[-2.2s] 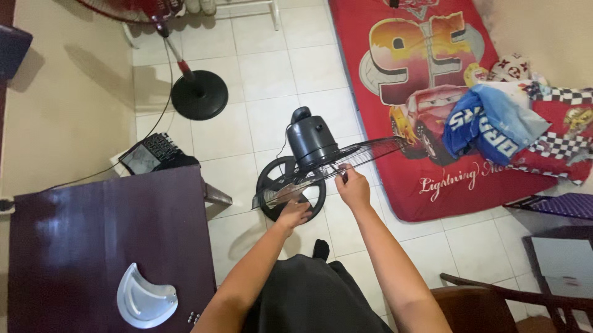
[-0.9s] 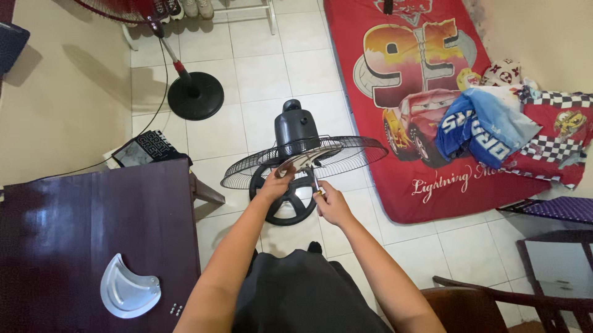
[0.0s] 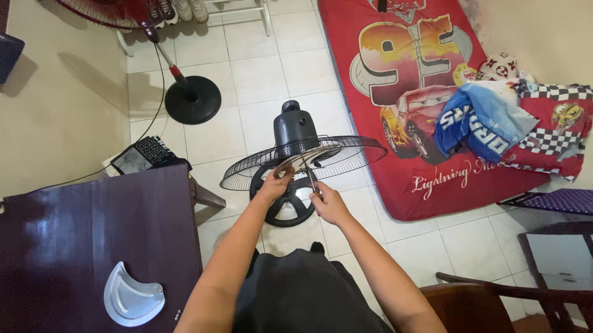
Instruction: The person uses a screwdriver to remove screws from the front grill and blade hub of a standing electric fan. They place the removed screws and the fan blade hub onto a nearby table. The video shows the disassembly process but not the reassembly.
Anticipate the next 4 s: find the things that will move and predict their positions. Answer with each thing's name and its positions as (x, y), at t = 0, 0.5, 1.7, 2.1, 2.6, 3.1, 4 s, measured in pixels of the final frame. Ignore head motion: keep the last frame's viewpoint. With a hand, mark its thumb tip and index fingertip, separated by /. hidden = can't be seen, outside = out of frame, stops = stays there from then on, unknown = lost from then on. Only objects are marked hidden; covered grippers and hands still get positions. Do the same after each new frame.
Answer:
amber-handled screwdriver: (315, 186) (317, 189) (317, 185) (317, 201) (319, 200) (317, 194) (313, 206)
right hand: (312, 196)/(309, 189) (319, 184)/(311, 193) (323, 185)/(319, 203) (319, 195)/(314, 202) (319, 192)/(312, 200) (312, 196)/(314, 200) (312, 198)/(308, 201)

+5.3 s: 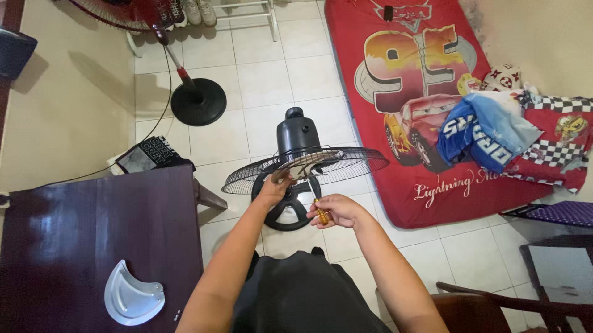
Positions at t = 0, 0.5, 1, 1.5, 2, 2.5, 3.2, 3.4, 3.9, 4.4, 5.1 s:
amber-handled screwdriver: (319, 207) (316, 198) (317, 207) (318, 201) (316, 204) (313, 196) (315, 210) (309, 198) (307, 213) (321, 228) hidden
crescent-shaped metal fan blade: (305, 165) (308, 163) (306, 164) (309, 165) (311, 166) (311, 166) (306, 169) (306, 171) (303, 170) (312, 199) (314, 210)
left hand: (292, 176)/(291, 176) (296, 177)/(294, 179) (297, 182)/(294, 178) (297, 179)/(297, 179) (294, 180)/(293, 175) (295, 183)/(294, 181) (290, 186)/(293, 184) (292, 187)/(294, 185) (291, 188)/(291, 186) (294, 198)/(297, 190) (296, 211)/(303, 204)
right hand: (318, 202)/(313, 209) (314, 201)/(316, 206) (319, 200)/(311, 203) (315, 199)/(318, 199) (317, 195)/(308, 198) (308, 198)/(310, 198) (310, 201)/(305, 197) (309, 201)/(305, 197) (304, 207)/(301, 204) (311, 201)/(306, 208) (309, 214)/(302, 209)

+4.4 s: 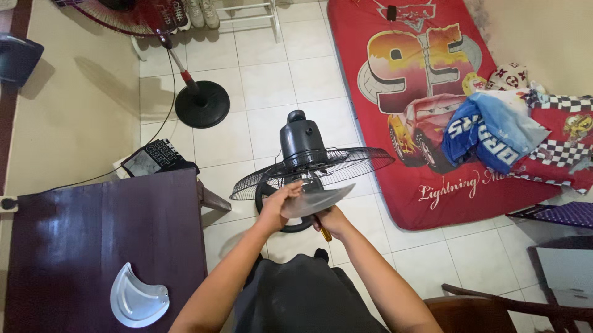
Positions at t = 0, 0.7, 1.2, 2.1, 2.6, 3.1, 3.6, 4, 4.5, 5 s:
amber-handled screwdriver: (323, 230) hidden hidden hidden (217, 332) outside (209, 308) (204, 285) (201, 286) (199, 288)
crescent-shaped metal fan blade: (313, 202) (315, 213) (308, 204) (202, 309) outside outside (149, 328) (145, 314) (145, 308) (142, 308)
small metal screws: hidden hidden hidden hidden hidden hidden hidden (179, 303) (176, 294) (171, 293)
left hand: (296, 201)/(299, 192) (297, 214)/(304, 207) (305, 232)/(301, 231) (231, 321)/(231, 313) outside outside outside (161, 329)/outside (160, 319)/outside (159, 318)/outside
right hand: (313, 204)/(308, 210) (310, 217)/(304, 212) (307, 224)/(311, 219) (234, 316)/(234, 308) (188, 322)/(185, 322) (181, 323)/(181, 330) (167, 309)/(177, 311) (171, 298)/(175, 291) stops

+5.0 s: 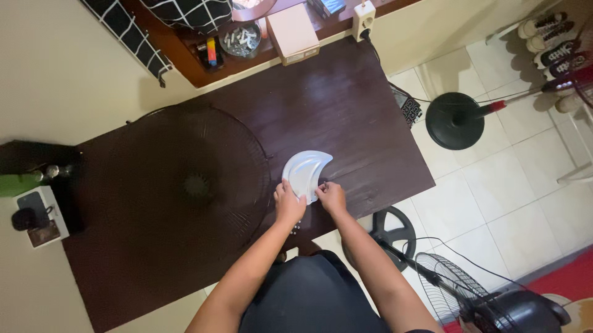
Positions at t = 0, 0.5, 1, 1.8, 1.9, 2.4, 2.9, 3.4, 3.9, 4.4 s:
amber-handled screwdriver: (330, 220) (327, 217) (326, 244) hidden hidden hidden hidden hidden outside outside
crescent-shaped metal fan blade: (304, 173) (303, 174) (317, 188) stops
small metal screws: (317, 191) (319, 194) (321, 218) (319, 237) (317, 237) (315, 238) (315, 236) hidden hidden hidden
left hand: (304, 196)/(282, 179) (307, 202)/(300, 186) (317, 227)/(319, 224) (299, 252)/(300, 237) (297, 252)/(299, 236) (299, 253)/(301, 232) (299, 254)/(302, 232) (327, 270)/(332, 260) (376, 327)/(385, 321) outside
right hand: (316, 190)/(320, 190) (327, 190)/(317, 191) (322, 220)/(314, 218) (320, 242)/(321, 238) (318, 242)/(319, 239) (315, 241)/(317, 238) (316, 241)/(319, 237) (342, 259)/(344, 258) (394, 319)/(389, 316) outside

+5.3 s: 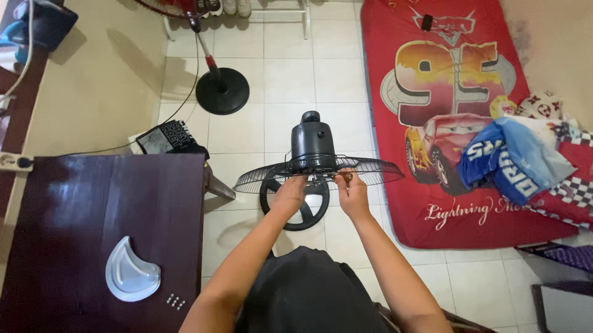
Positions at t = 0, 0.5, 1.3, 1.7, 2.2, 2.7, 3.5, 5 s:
amber-handled screwdriver: (346, 178) (339, 177) (338, 174) (335, 174) (333, 180) (334, 181) (333, 178) (332, 176)
right hand: (338, 175)/(340, 173) (334, 173)/(334, 172) (335, 173)/(342, 174) (332, 172)/(345, 176) (331, 182)/(341, 178) (338, 174)/(350, 182) (334, 180)/(340, 173) (330, 175)/(344, 177)

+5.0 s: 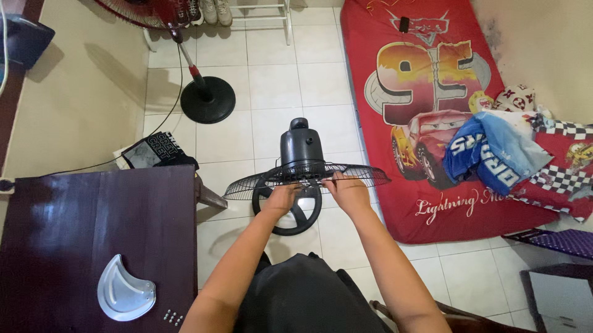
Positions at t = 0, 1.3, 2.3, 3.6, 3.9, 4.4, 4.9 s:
three-armed metal blade hub: (309, 187) (311, 184) (313, 194) (246, 278) (222, 292) (195, 290) (166, 264)
left hand: (295, 191)/(301, 186) (297, 189)/(300, 184) (298, 196)/(300, 190) (240, 285)/(239, 282) (218, 313)/(213, 306) (202, 315)/(189, 311) (181, 278)/(167, 281)
right hand: (323, 182)/(337, 182) (332, 184)/(327, 182) (326, 205)/(326, 192) (255, 261)/(252, 258) (230, 277)/(235, 278) (219, 276)/(215, 265) (190, 256)/(179, 249)

